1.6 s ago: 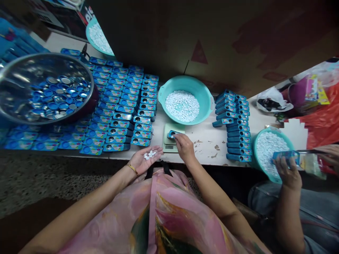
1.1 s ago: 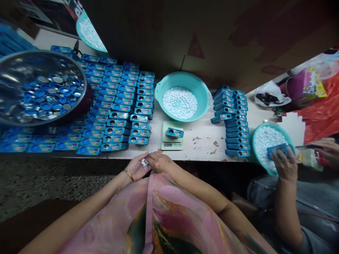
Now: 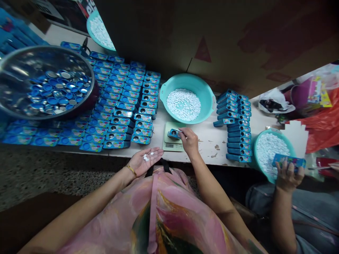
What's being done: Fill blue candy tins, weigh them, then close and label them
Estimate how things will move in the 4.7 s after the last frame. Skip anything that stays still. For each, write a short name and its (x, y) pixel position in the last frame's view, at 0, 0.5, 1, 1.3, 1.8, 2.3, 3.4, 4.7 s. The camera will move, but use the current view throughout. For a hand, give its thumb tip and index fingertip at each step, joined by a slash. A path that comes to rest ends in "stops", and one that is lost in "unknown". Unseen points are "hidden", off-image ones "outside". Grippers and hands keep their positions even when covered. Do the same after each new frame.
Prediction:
handful of white candies: (148, 156) (146, 162) (150, 159) (157, 152) (153, 153) hidden hidden hidden
right hand: (182, 133)/(179, 129) (149, 164)/(146, 161) (151, 161)/(149, 157) (161, 152)/(158, 150) (173, 149)/(168, 147) (152, 164)/(151, 161) (184, 117)/(188, 110) (155, 153)/(152, 152)

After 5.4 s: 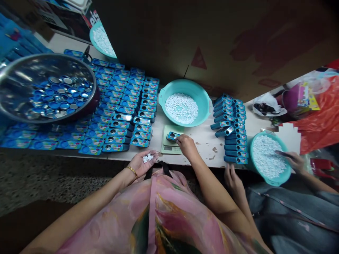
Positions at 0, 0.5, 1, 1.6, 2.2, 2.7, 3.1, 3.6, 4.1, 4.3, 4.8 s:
blue candy tin: (174, 137) (174, 137) (174, 137) (174, 137) (174, 137) (174, 137) (175, 137) (153, 154) (139, 149) stops
blue candy tin: (225, 131) (225, 131) (225, 131) (225, 131) (225, 131) (225, 131) (225, 131) (225, 131) (225, 131) (225, 129) (201, 140)
handful of white candies: (148, 158) (148, 158) (143, 163) (146, 160) (144, 159) (141, 159) (134, 164) (129, 170) (128, 164) (130, 164) (143, 160)
left hand: (151, 152)/(154, 151) (151, 152)/(154, 152) (149, 155)/(151, 156) (151, 153)/(154, 152) (166, 150)/(168, 145) (146, 153)/(148, 150) (138, 158)/(141, 155) (134, 164)/(136, 162) (134, 160)/(136, 156) (136, 160)/(139, 155) (148, 154)/(151, 151)
right hand: (177, 140)/(175, 138) (176, 135)/(172, 134) (148, 169)/(144, 169) (177, 141)/(174, 139) (166, 151)/(161, 148) (196, 136)/(193, 133) (177, 143)/(180, 130) (155, 157)/(154, 148) (203, 133)/(206, 129) (255, 140)/(253, 136) (207, 140)/(212, 136)

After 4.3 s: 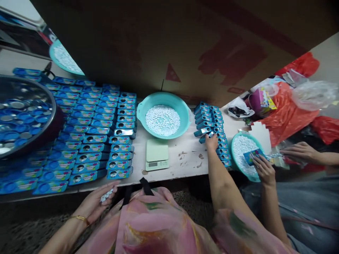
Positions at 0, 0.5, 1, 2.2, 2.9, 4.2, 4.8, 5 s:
blue candy tin: (207, 136) (188, 150) (167, 153) (157, 153) stops
handful of white candies: (107, 195) (123, 187) (123, 188) (134, 174) (128, 183) hidden hidden hidden
left hand: (115, 189)/(118, 182) (129, 180)/(132, 175) (128, 181)/(132, 176) (135, 167)/(141, 165) (133, 174)/(138, 172) (136, 169)/(144, 167) (136, 170)/(142, 170) (143, 159)/(147, 158)
right hand: (231, 147)/(230, 143) (192, 150)/(196, 146) (170, 157)/(168, 148) (149, 165)/(145, 162) (134, 186)/(129, 184) (137, 189)/(136, 179) (138, 184)/(135, 180) (153, 160)/(148, 158)

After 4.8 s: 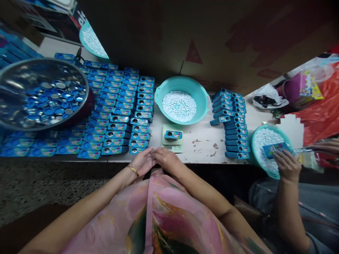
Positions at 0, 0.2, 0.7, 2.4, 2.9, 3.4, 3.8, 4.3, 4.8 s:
left hand: (154, 148)/(159, 148) (160, 139)/(164, 138) (152, 144)/(155, 141) (151, 146)/(155, 145) (149, 151)/(151, 151) (150, 154)/(153, 153) (148, 155)/(152, 156) (150, 153)/(153, 154) (150, 149)/(155, 149)
right hand: (155, 160)/(152, 156) (169, 141)/(165, 139) (176, 134)/(172, 131) (147, 157)/(145, 157) (166, 143)/(161, 141) (162, 151)/(158, 149) (149, 166)/(146, 163) (152, 161)/(149, 159) (177, 133)/(174, 131)

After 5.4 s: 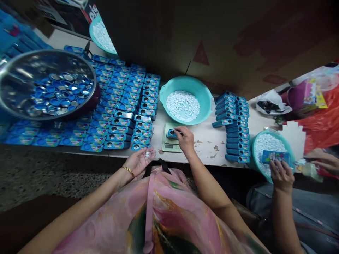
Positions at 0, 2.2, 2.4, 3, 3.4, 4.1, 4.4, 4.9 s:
blue candy tin: hidden (229, 126) (228, 126) (217, 131) (195, 137) (178, 135) stops
handful of white candies: (147, 154) (123, 155) (138, 152) (157, 151) (156, 159) hidden hidden hidden
left hand: (146, 149)/(152, 148) (124, 154)/(126, 149) (139, 149)/(142, 145) (158, 147)/(160, 145) (157, 154)/(159, 152) (154, 148)/(160, 150) (147, 149)/(153, 148) (139, 147)/(144, 144)
right hand: (177, 131)/(174, 130) (214, 121)/(214, 121) (228, 125)/(235, 126) (221, 134)/(214, 128) (199, 140)/(194, 132) (156, 161)/(155, 161) (178, 138)/(174, 136) (185, 115)/(188, 106)

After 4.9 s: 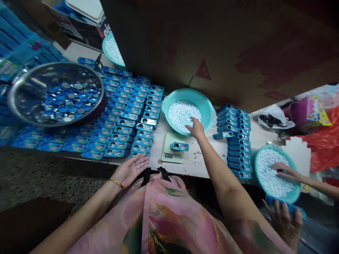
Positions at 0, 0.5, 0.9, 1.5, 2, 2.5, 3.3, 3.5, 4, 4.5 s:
handful of white candies: hidden hidden (186, 116) (167, 149) (154, 156) (147, 162) (149, 165) (151, 163) (153, 165) (149, 166)
left hand: (139, 158)/(144, 155) (136, 161)/(141, 157) (159, 136)/(167, 137) (169, 143)/(170, 141) (156, 150)/(159, 149) (151, 155)/(154, 153) (152, 159)/(156, 156) (153, 157)/(157, 155) (155, 159)/(159, 157) (153, 159)/(155, 159)
right hand: (187, 126)/(190, 118) (183, 119)/(181, 118) (184, 117)/(181, 115) (170, 145)/(168, 144) (178, 148)/(175, 146) (192, 141)/(191, 138) (185, 143)/(183, 141) (178, 146)/(174, 145) (160, 168)/(157, 162) (156, 169)/(152, 167)

